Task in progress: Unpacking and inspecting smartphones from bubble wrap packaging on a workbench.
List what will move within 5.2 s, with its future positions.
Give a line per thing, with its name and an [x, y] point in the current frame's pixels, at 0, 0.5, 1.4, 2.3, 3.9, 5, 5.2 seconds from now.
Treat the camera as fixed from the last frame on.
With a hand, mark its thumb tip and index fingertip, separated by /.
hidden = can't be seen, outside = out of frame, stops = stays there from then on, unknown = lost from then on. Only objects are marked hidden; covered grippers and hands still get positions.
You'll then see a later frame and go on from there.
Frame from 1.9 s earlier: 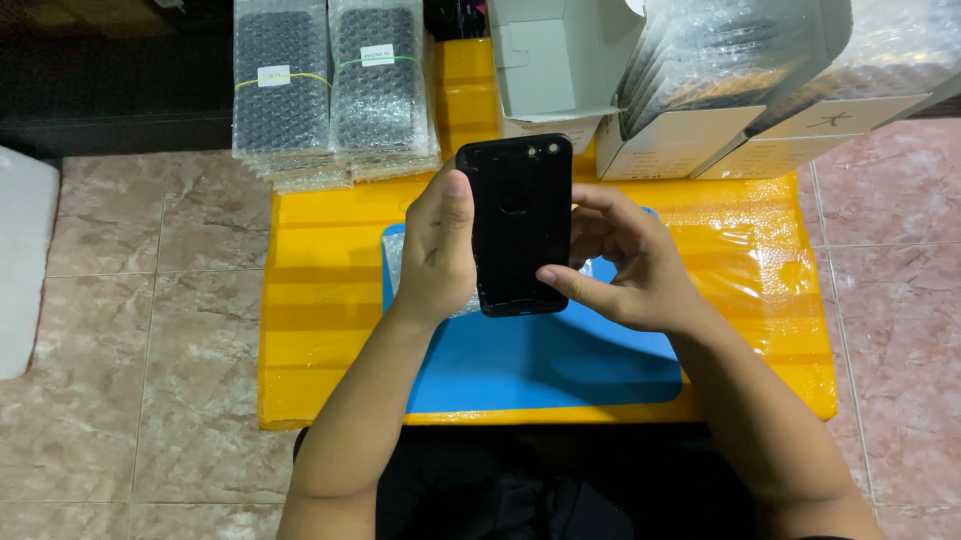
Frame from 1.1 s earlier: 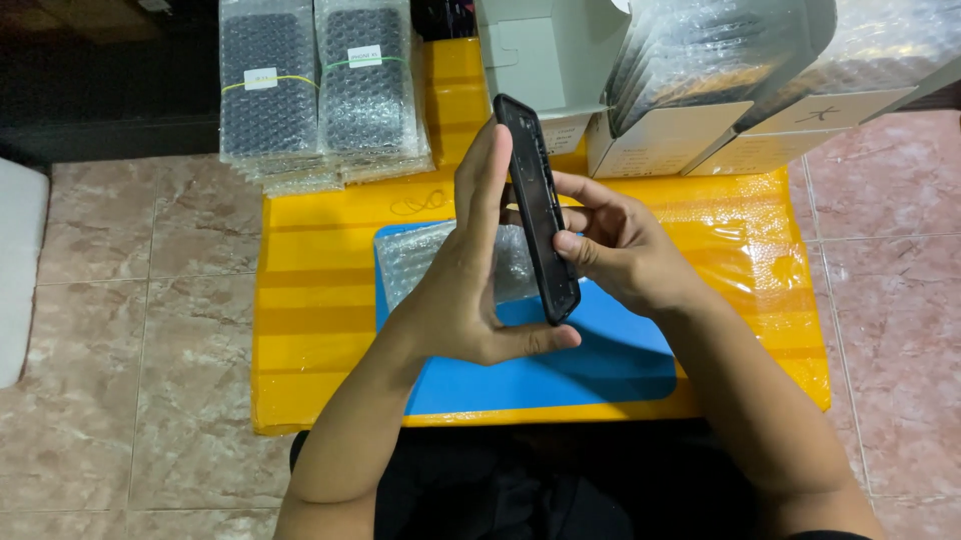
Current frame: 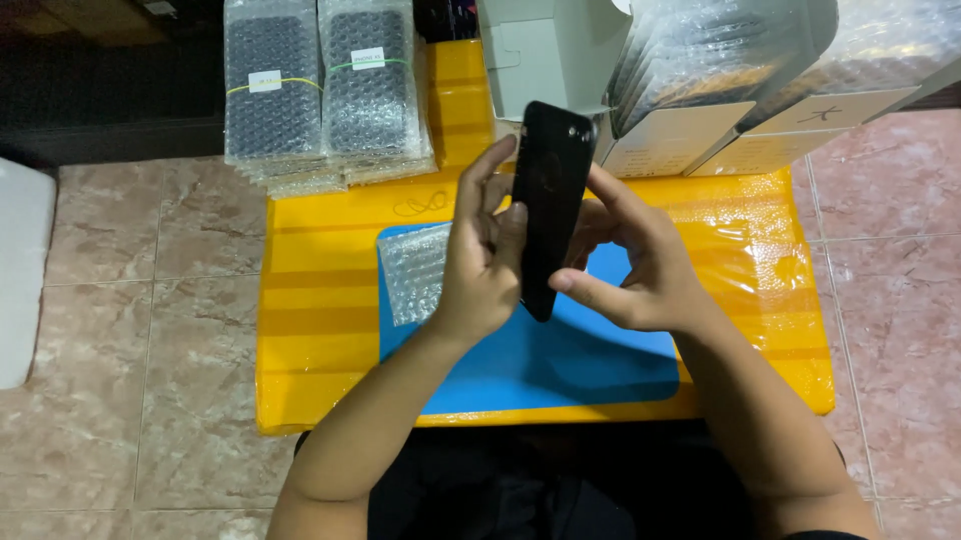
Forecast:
black phone housing: [550, 207] [578, 267] [587, 259] [565, 263] [558, 395] [570, 407] [570, 410]
left hand: [520, 206]/[514, 142] [566, 256]/[569, 193] [577, 242]/[596, 186] [550, 251]/[562, 196] [578, 300]/[588, 305] [587, 398]/[589, 365] [580, 362]/[616, 343]
right hand: [550, 281]/[570, 154] [579, 260]/[572, 153] [576, 336]/[593, 337] [549, 331]/[584, 313] [553, 392]/[560, 407] [554, 435]/[586, 382] [545, 442]/[584, 385]

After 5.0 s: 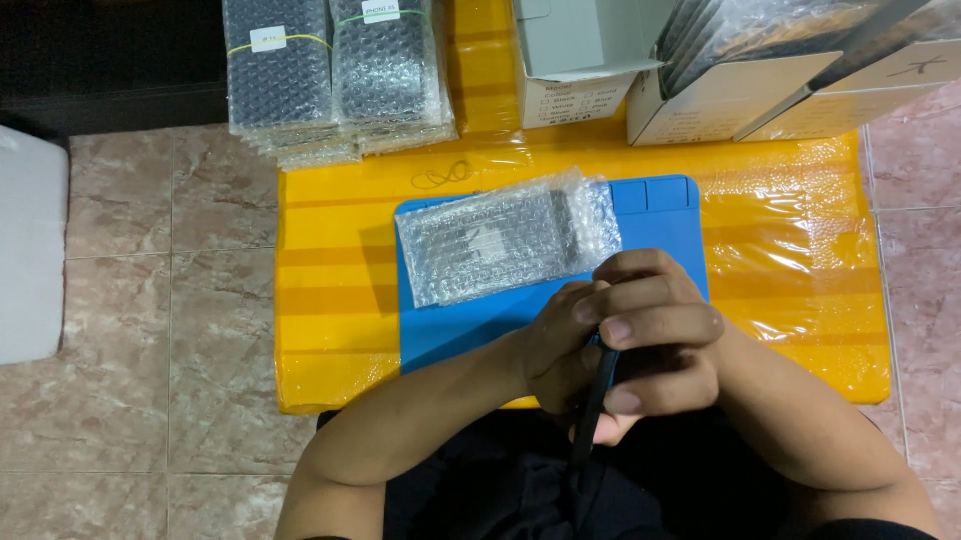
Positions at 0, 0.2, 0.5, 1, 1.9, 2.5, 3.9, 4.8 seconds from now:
black phone housing: [595, 402] [598, 413] [599, 416] [601, 417] [601, 414] [613, 268] [597, 199] [793, 92]
labelled bubble wrap pouch: [506, 239] [506, 239] [506, 239] [506, 239] [506, 239] [506, 239] [506, 239] [528, 238]
left hand: [610, 387]/[613, 352] [609, 359]/[648, 338] [609, 362]/[651, 342] [599, 365]/[635, 350] [599, 363]/[638, 339] [584, 225]/[622, 183] [573, 187]/[573, 146] [554, 272]/[538, 148]
right hand: [580, 439]/[617, 387] [570, 448]/[617, 393] [566, 432]/[620, 375] [569, 418]/[636, 355] [564, 378]/[659, 295] [621, 243]/[601, 136] [608, 206]/[628, 118] [830, 104]/outside

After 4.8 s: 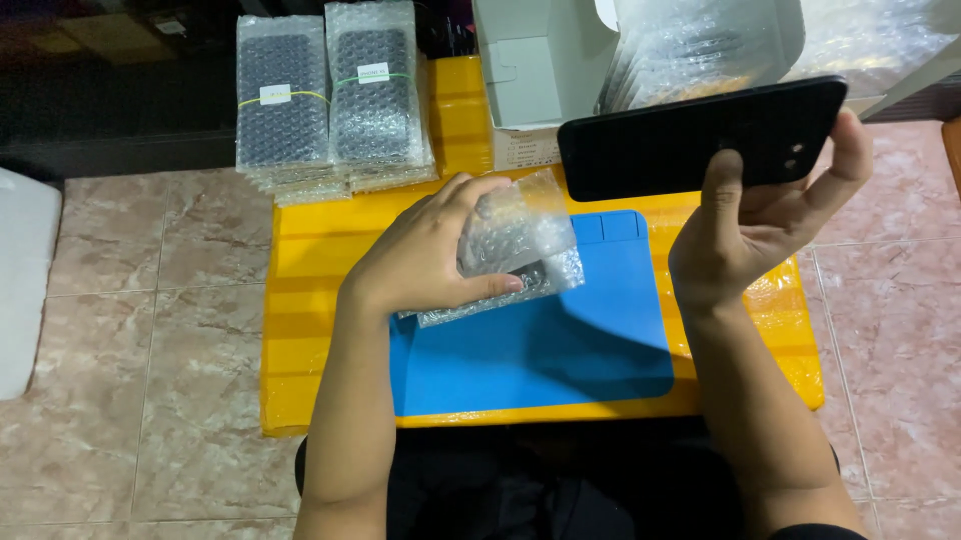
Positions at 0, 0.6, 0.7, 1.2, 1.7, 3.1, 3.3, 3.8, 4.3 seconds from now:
black phone housing: [700, 139] [717, 137] [719, 133] [711, 126] [701, 134] [636, 155] [635, 160] [639, 180] [534, 236]
labelled bubble wrap pouch: [499, 252] [512, 247] [507, 251] [495, 268] [494, 272] [528, 250] [532, 259] [544, 266] [536, 223]
left hand: [524, 288]/[509, 185] [528, 251]/[511, 179] [523, 231]/[515, 186] [515, 218]/[520, 204] [506, 208]/[494, 238] [527, 236]/[527, 173] [538, 260]/[543, 189] [541, 281]/[556, 218] [517, 218]/[512, 166]
right hand: [728, 149]/[831, 121] [745, 148]/[859, 118] [748, 145]/[858, 114] [745, 137]/[850, 103] [734, 140]/[837, 91] [685, 140]/[744, 83] [684, 139]/[736, 82] [690, 155]/[730, 93] [585, 211]/[593, 176]

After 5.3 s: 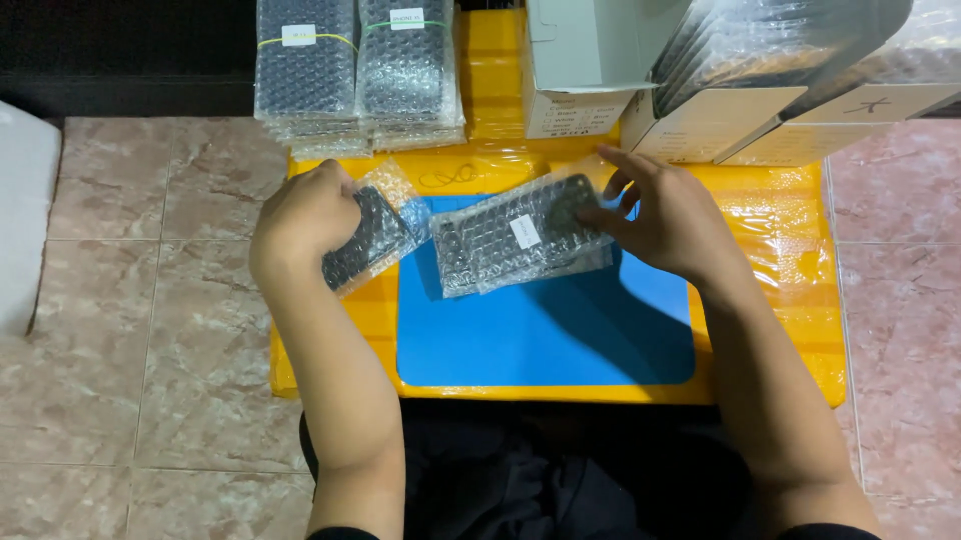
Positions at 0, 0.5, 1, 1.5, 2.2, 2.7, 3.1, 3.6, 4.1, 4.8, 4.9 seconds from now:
black phone housing: [360, 240] [339, 261] [339, 261] [339, 261] [339, 261] [339, 261] [339, 261] [339, 261] [350, 257] [332, 278] [356, 270]
labelled bubble wrap pouch: [365, 234] [347, 257] [347, 257] [347, 257] [347, 257] [347, 257] [347, 257] [347, 257] [356, 252] [316, 266] [341, 255]
black phone housing: [521, 233] [538, 218] [551, 196] [555, 201] [730, 166] [655, 217] [620, 247] [666, 213] [752, 178] [703, 177] [696, 183]
labelled bubble wrap pouch: [526, 229] [542, 214] [552, 195] [557, 200] [530, 231] [510, 242] stops
left hand: [347, 198]/[349, 200] [562, 230]/[514, 134] [580, 235]/[603, 144] [578, 235]/[623, 168] [560, 286]/[574, 172] [566, 285]/[648, 202] [594, 279]/[634, 250] [557, 223]/[598, 245] [365, 298]/[322, 220] [308, 318]/[330, 254] [331, 311]/[346, 253]
right hand: [587, 219]/[598, 152] [598, 201]/[620, 135] [619, 190]/[609, 186] [610, 206]/[633, 197] [860, 96]/[832, 129] [733, 132]/[706, 161] [681, 172]/[665, 200] [764, 122]/[723, 161] [836, 116]/[763, 127] [784, 104]/[727, 93] [783, 102]/[723, 87]

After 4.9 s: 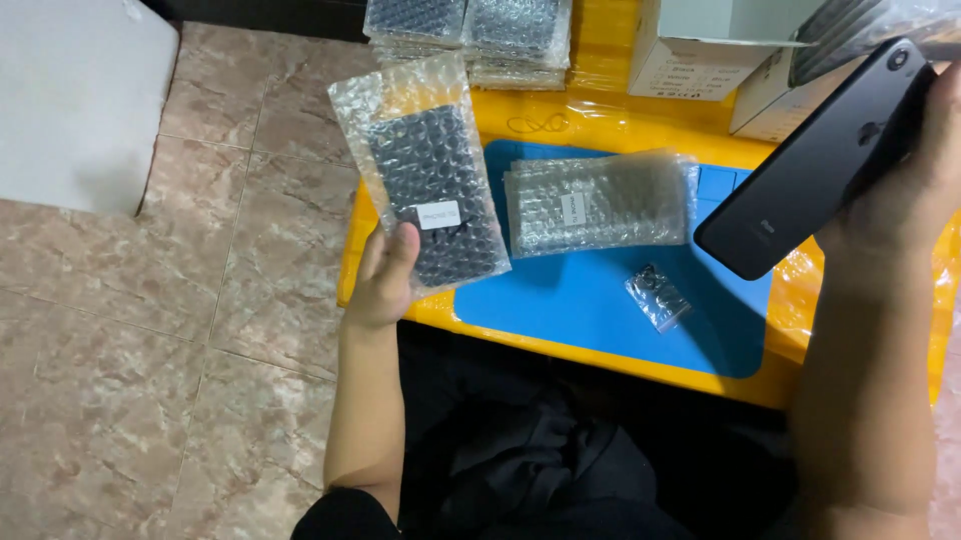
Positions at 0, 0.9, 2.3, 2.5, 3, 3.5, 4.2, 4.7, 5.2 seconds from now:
black phone housing: [434, 195] [446, 170] [554, 373] [569, 366] [584, 321] [687, 237] [799, 258] [756, 255] [760, 257]
labelled bubble wrap pouch: [423, 177] [435, 153] [569, 371] [582, 365] [590, 324] [526, 303] [431, 256] [481, 288] [492, 316]
black phone housing: [815, 159] [636, 173] [611, 194] stops
left hand: [406, 229]/[426, 178] [403, 201]/[434, 158] [544, 389]/[540, 349] [544, 369]/[536, 321] [497, 530]/[527, 229] [432, 302]/[373, 142] [318, 237]/[299, 151] [422, 265]/[401, 238] [521, 360]/[497, 253]
right hand: [954, 76]/[877, 53] [680, 153]/[685, 148] [663, 329]/[639, 336] [671, 344]/[660, 343] [645, 296]/[633, 296] [731, 246]/[716, 242] [849, 277]/[835, 251] [835, 278]/[822, 250] [843, 280]/[825, 248]

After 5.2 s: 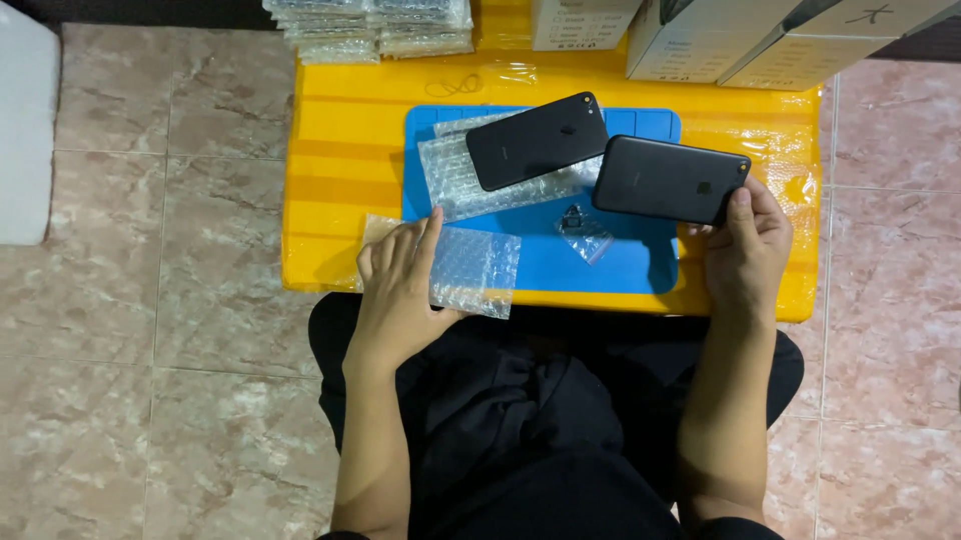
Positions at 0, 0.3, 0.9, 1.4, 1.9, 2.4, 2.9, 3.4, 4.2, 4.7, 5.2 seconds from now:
black phone housing: [671, 180] [671, 183] [651, 219] [524, 320] [384, 232] [332, 165] [354, 164] stops
labelled bubble wrap pouch: [443, 268] [429, 276] [449, 306] [497, 321] [381, 224] [333, 161] [353, 159] stops
black phone housing: [536, 141] [536, 141] [536, 141] [536, 141] [536, 141] [534, 142] [663, 116] [687, 116] [673, 122] stops
labelled bubble wrap pouch: [503, 172] [503, 172] [503, 172] [503, 172] [503, 172] [503, 172] [515, 167] [381, 136] [513, 112] [445, 156] [391, 123]
bubble-wrapped phone housing: hidden hidden hidden hidden hidden [504, 177] [517, 174] [381, 156] [500, 125] [455, 179] [388, 138]
left hand: [478, 310]/[439, 208] [488, 321]/[428, 214] [503, 322]/[459, 251] [536, 320]/[511, 265] [454, 232]/[332, 185] [385, 125]/[298, 120] [533, 225]/[490, 130] [388, 192]/[413, 156] [509, 172]/[471, 111] [398, 196]/[485, 146] [414, 184]/[368, 100]
right hand: [739, 189]/[724, 166] [741, 191]/[727, 169] [721, 218]/[711, 194] [596, 300]/[598, 264] [613, 228]/[601, 199] [583, 147]/[598, 109] [723, 82]/[706, 55] [752, 70]/[728, 50] [734, 77]/[712, 59] [730, 81]/[711, 58] [739, 77]/[715, 57]

